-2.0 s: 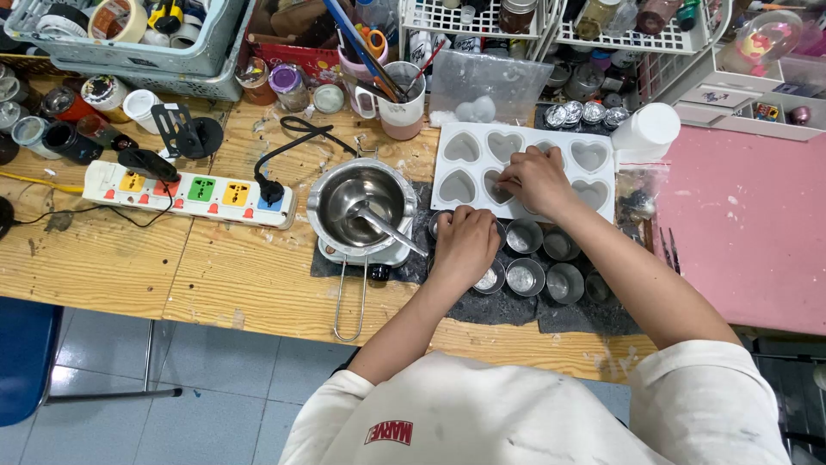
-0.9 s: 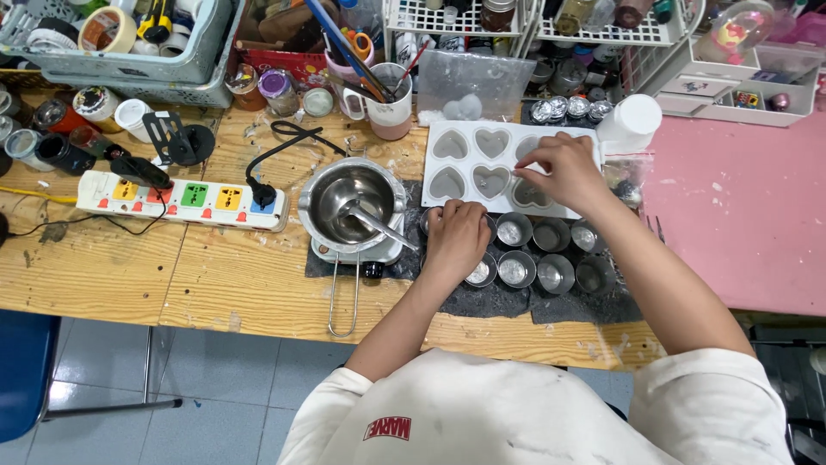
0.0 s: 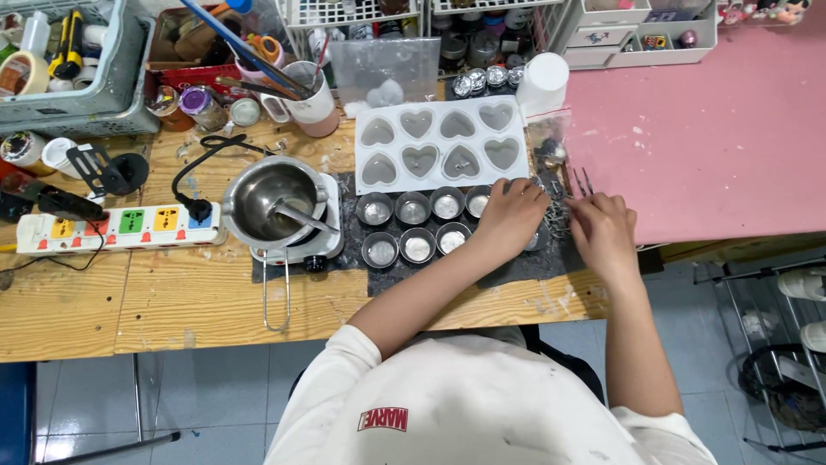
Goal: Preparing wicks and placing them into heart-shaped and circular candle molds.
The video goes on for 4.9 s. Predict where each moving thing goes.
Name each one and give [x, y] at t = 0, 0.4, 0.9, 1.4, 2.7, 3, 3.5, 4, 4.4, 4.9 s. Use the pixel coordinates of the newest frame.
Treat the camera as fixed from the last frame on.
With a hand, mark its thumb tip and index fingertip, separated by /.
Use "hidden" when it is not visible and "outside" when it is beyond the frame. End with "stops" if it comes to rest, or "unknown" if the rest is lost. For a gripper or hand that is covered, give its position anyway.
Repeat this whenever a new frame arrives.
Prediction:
short candle wick with metal tab: hidden hidden hidden [576, 199] [537, 196] [530, 187] [503, 146] stops
left hand: [532, 215]/[540, 203] [542, 181]/[541, 181] [549, 183]/[547, 182] [571, 201]/[571, 193] [527, 208]/[533, 197] [521, 203]/[525, 187] [491, 192]/[492, 177] stops
right hand: [572, 222]/[568, 202] [554, 195]/[557, 186] [561, 203]/[563, 196] [573, 213]/[583, 195] [552, 207]/[555, 200] [547, 197]/[546, 189] [509, 151]/[513, 141] stops

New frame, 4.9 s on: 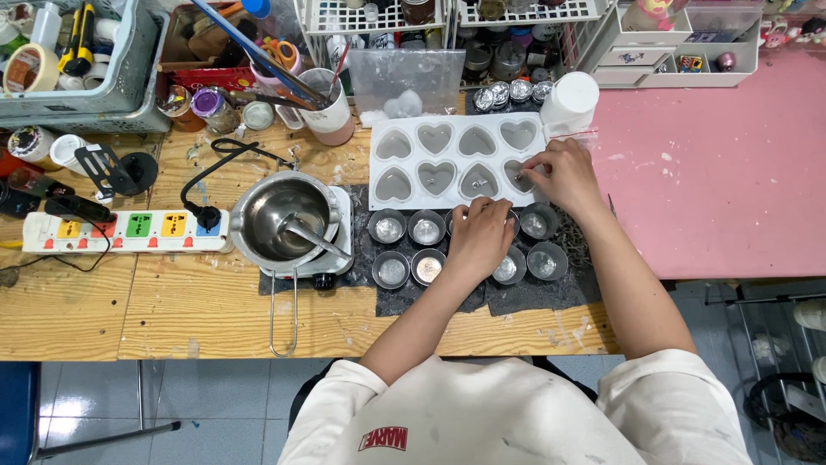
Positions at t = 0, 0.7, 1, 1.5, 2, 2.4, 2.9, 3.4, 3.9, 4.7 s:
short candle wick with metal tab: hidden hidden hidden hidden hidden hidden [591, 251] [571, 263] [510, 270] [454, 233]
left hand: [512, 224]/[507, 207] [510, 226]/[509, 207] [514, 230]/[514, 208] [555, 242]/[567, 236] [559, 234]/[559, 238] [562, 223]/[557, 230] [569, 251]/[586, 230] [558, 273]/[560, 264] [499, 277]/[503, 269] [454, 246]/[451, 211]
right hand: [526, 176]/[528, 169] [590, 189]/[594, 179] [605, 233]/[607, 223] [577, 268]/[582, 247] [575, 256]/[579, 252] [578, 253]/[583, 248] [600, 256]/[600, 253] [579, 267]/[583, 264] [514, 280]/[517, 270] [468, 239]/[464, 229]

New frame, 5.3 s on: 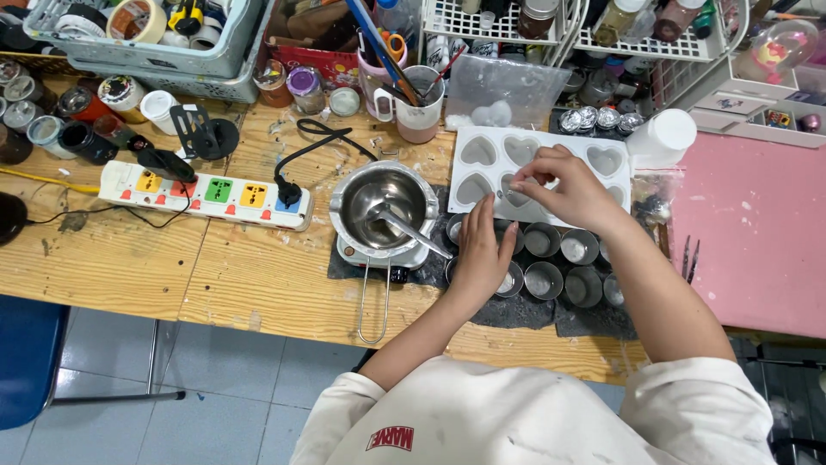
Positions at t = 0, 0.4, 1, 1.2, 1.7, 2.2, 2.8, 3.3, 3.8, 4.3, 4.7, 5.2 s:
short candle wick with metal tab: [507, 189] [528, 214] [528, 211] [514, 188] [468, 189] stops
left hand: [514, 228]/[489, 194] [517, 223]/[522, 207] [533, 236]/[522, 206] [523, 237]/[511, 209] [525, 246]/[494, 210] [526, 245]/[495, 209] [525, 246]/[495, 213] [525, 247]/[495, 212] [527, 247]/[496, 212] [525, 247]/[503, 211] [594, 292]/[594, 259] [636, 291]/[642, 283]
right hand: [515, 190]/[516, 182] [539, 211]/[538, 206] [544, 211]/[544, 203] [526, 192]/[527, 182] [475, 189]/[475, 184] [475, 187]/[474, 186] [475, 189]/[472, 187] [475, 190]/[473, 186] [478, 189]/[478, 180] [640, 214]/[646, 195] [671, 309]/[680, 296] [642, 309]/[654, 303]

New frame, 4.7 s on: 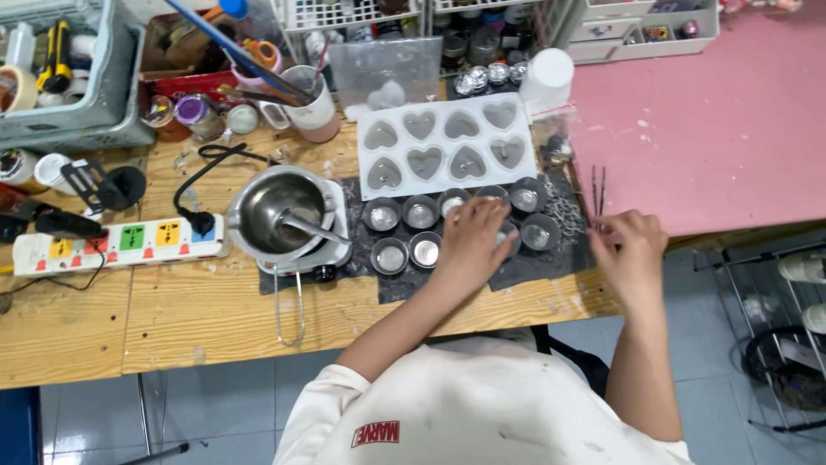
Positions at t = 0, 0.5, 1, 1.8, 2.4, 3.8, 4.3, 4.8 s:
short candle wick with metal tab: hidden hidden [576, 238] [585, 216] [563, 238] [510, 218] [486, 132] [459, 120]
left hand: [513, 238]/[506, 207] [559, 228]/[564, 219] [573, 236]/[577, 230] [576, 221]/[582, 199] [552, 249]/[560, 235] [498, 227]/[503, 214] [460, 197]/[453, 177] [456, 200]/[446, 171]
right hand: [591, 235]/[596, 222] [569, 243]/[578, 235] [579, 250]/[586, 242] [586, 239]/[600, 220] [567, 242]/[567, 235] [524, 223]/[523, 211] [501, 136]/[501, 125] [464, 119]/[467, 114]

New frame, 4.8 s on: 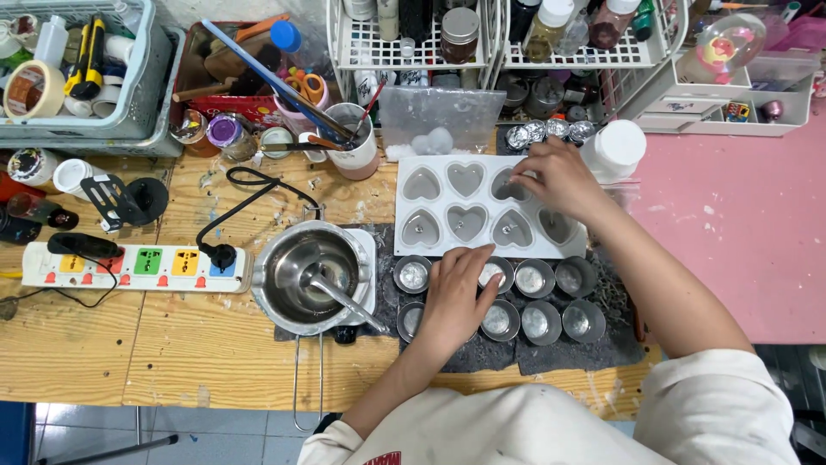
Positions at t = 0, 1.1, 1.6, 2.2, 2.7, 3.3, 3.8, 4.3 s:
short candle wick with metal tab: [508, 183] [499, 259] [521, 191] [507, 187] [506, 187] [505, 188] [507, 188] [512, 196]
left hand: [497, 280]/[490, 247] [493, 274]/[492, 253] [503, 285]/[496, 254] [504, 291]/[491, 257] [504, 291]/[489, 259] [501, 292]/[485, 257] [502, 292]/[485, 257] [509, 293]/[504, 262]
right hand: [514, 184]/[518, 177] [517, 264]/[509, 252] [530, 197]/[535, 187] [509, 190]/[513, 182] [509, 191]/[512, 182] [510, 191]/[511, 183] [512, 192]/[513, 183] [614, 212]/[615, 197]

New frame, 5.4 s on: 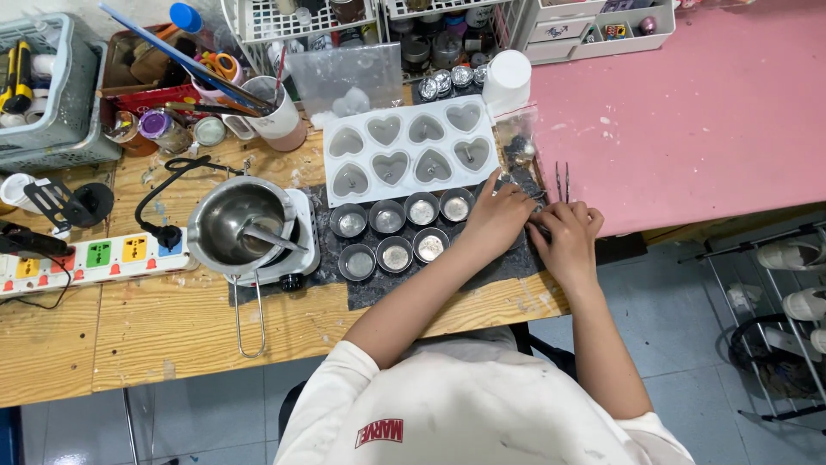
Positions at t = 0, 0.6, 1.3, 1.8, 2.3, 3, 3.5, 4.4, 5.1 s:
short candle wick with metal tab: hidden hidden [551, 230] [522, 245] [491, 236] [461, 220] [449, 210] [404, 132] [394, 134]
left hand: [520, 215]/[525, 212] [516, 220]/[522, 210] [507, 228]/[517, 211] [509, 250]/[512, 239] [483, 241]/[480, 232] [458, 232]/[454, 218] [445, 220]/[443, 206] [431, 215]/[420, 194] [429, 218]/[417, 196]
right hand: [531, 231]/[533, 220] [528, 237]/[529, 226] [547, 237]/[551, 225] [530, 254]/[530, 240] [499, 250]/[501, 228] [470, 220]/[471, 216] [460, 215]/[460, 204] [411, 134]/[411, 128] [400, 136]/[399, 132]

